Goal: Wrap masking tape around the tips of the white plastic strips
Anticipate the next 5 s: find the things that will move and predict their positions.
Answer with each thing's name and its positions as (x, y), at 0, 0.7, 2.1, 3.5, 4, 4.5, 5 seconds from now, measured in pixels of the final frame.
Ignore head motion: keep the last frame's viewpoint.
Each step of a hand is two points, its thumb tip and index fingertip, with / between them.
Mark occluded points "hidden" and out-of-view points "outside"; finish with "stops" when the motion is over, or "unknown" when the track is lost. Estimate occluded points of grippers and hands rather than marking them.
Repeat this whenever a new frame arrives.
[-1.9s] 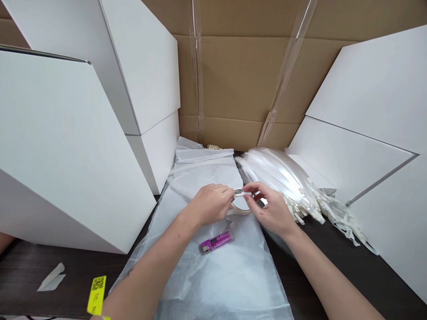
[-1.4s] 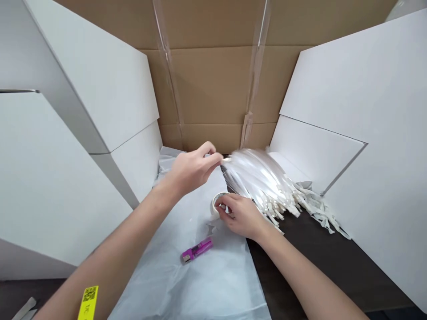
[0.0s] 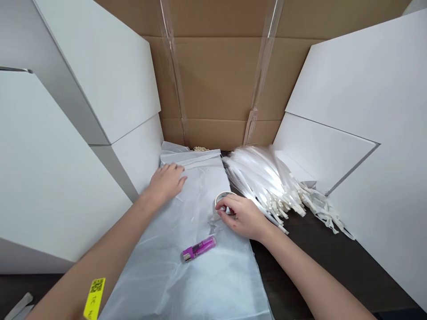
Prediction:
bundle of white plastic strips: hidden hidden (197, 164) (214, 165) (212, 183) (212, 188) (214, 194)
left hand: (185, 178)/(183, 173) (193, 167)/(197, 168) (195, 166)/(193, 167) (210, 167)/(201, 173) (204, 184)/(200, 191) (203, 189)/(200, 196) (207, 196)/(205, 199)
right hand: (221, 212)/(217, 212) (221, 211)/(218, 212) (211, 167)/(209, 165) (206, 144)/(200, 150) (256, 162)/(237, 164) (222, 190)/(228, 195) (220, 198)/(227, 200)

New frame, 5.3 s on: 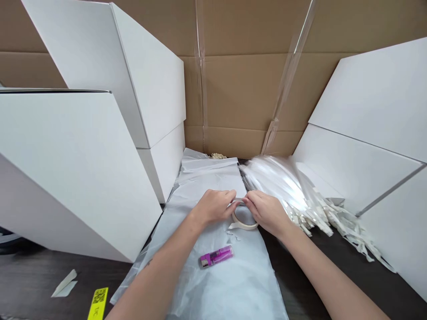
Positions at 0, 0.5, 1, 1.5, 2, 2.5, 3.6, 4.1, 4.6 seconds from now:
bundle of white plastic strips: (238, 199) (239, 196) (243, 199) (239, 201) (242, 196) (245, 197) (222, 188) (227, 193) (227, 189)
left hand: (237, 202)/(230, 203) (240, 200)/(231, 200) (239, 200)/(234, 202) (240, 204)/(235, 203) (239, 197)/(233, 202) (240, 199)/(236, 202) (226, 189)/(222, 192) (228, 191)/(223, 195) (229, 190)/(226, 194)
right hand: (246, 196)/(247, 202) (258, 185)/(242, 184) (261, 184)/(244, 185) (244, 198)/(240, 202) (253, 192)/(248, 185) (261, 184)/(251, 189) unknown

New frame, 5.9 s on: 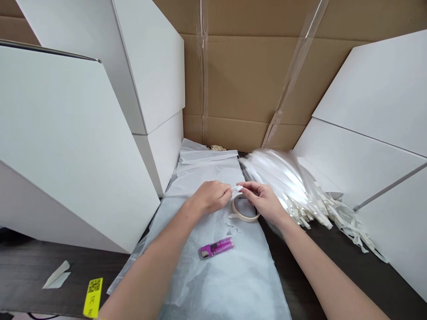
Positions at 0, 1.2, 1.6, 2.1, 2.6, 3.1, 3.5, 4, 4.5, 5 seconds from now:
bundle of white plastic strips: (234, 188) (237, 184) (236, 160) hidden hidden hidden hidden hidden hidden hidden
bundle of white plastic strips: hidden hidden hidden hidden hidden (228, 150) (226, 147) (227, 140) (249, 166) (249, 183)
left hand: (231, 192)/(222, 200) (231, 184)/(223, 189) (229, 164)/(228, 164) (228, 164)/(229, 164) (228, 164)/(228, 164) (229, 155)/(228, 157) (227, 150)/(223, 157) (231, 143)/(221, 147) (240, 159)/(236, 163) (240, 186)/(239, 190)
right hand: (240, 189)/(236, 187) (244, 183)/(240, 182) (227, 196)/(223, 192) (234, 192)/(230, 193) (235, 191)/(231, 193) (242, 171)/(239, 172) (235, 159)/(232, 159) (217, 163)/(218, 156) (248, 140)/(235, 143) (269, 163)/(243, 162)

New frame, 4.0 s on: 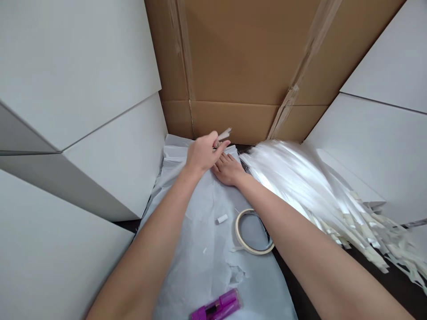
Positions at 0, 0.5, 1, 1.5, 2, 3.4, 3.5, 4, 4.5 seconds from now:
masking tape roll: (254, 232) (254, 232) (254, 232) (254, 232) (254, 232) (285, 207) (277, 210) (262, 208) (262, 209)
bundle of white plastic strips: (222, 137) (258, 184) (258, 207) (257, 218) (257, 219) (242, 195) (245, 197) (252, 211) (254, 213)
left hand: (228, 142)/(214, 148) (244, 174)/(237, 178) (245, 208)/(243, 211) (246, 211)/(244, 212) (258, 220)/(250, 215) (242, 204)/(239, 209) (245, 205)/(239, 212) (250, 213)/(243, 224) (252, 218)/(245, 230)
right hand: (211, 166)/(212, 155) (252, 136)/(234, 139) (294, 184)/(248, 176) (285, 202)/(245, 186) (266, 210)/(252, 200) (306, 213)/(303, 225) (290, 222)/(287, 232) (264, 225)/(267, 231) (260, 221)/(264, 228)

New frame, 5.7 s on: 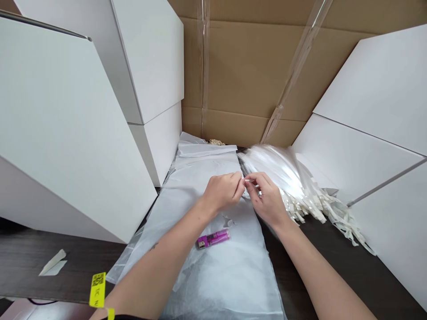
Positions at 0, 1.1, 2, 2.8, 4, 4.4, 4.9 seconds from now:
masking tape roll: (250, 185) hidden (237, 174) (237, 177) (233, 175) (232, 171) (229, 169)
bundle of white plastic strips: (243, 180) (243, 177) (238, 192) (222, 168) (229, 170) (231, 175) (232, 182)
left hand: (242, 181)/(238, 187) (243, 174)/(239, 187) (250, 192)/(245, 197) (220, 172)/(221, 174) (222, 179)/(226, 180) (231, 175)/(228, 184) (239, 182)/(231, 194)

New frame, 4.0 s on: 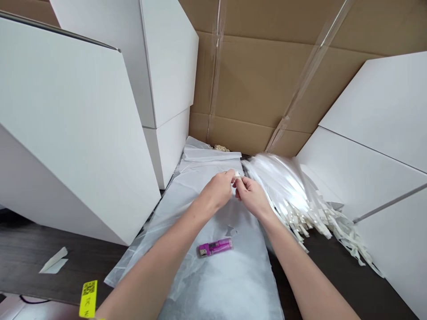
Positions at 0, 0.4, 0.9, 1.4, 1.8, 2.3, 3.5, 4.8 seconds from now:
masking tape roll: (238, 182) (238, 178) (235, 176) (228, 181) (236, 165) (233, 180) (236, 182) (239, 171)
bundle of white plastic strips: (235, 177) (236, 182) (238, 189) (234, 197) (229, 177) (225, 172) (234, 177) (242, 190)
left hand: (227, 185)/(231, 186) (237, 182)/(232, 191) (245, 190)/(236, 201) (243, 200)/(237, 202) (231, 180)/(229, 189) (224, 176)/(222, 177) (231, 180)/(232, 187) (246, 194)/(246, 198)
right hand: (235, 179)/(233, 189) (237, 183)/(235, 194) (237, 188)/(234, 191) (240, 194)/(222, 192) (240, 177)/(231, 175) (239, 176)/(238, 200) (235, 182)/(233, 194) (247, 190)/(235, 195)

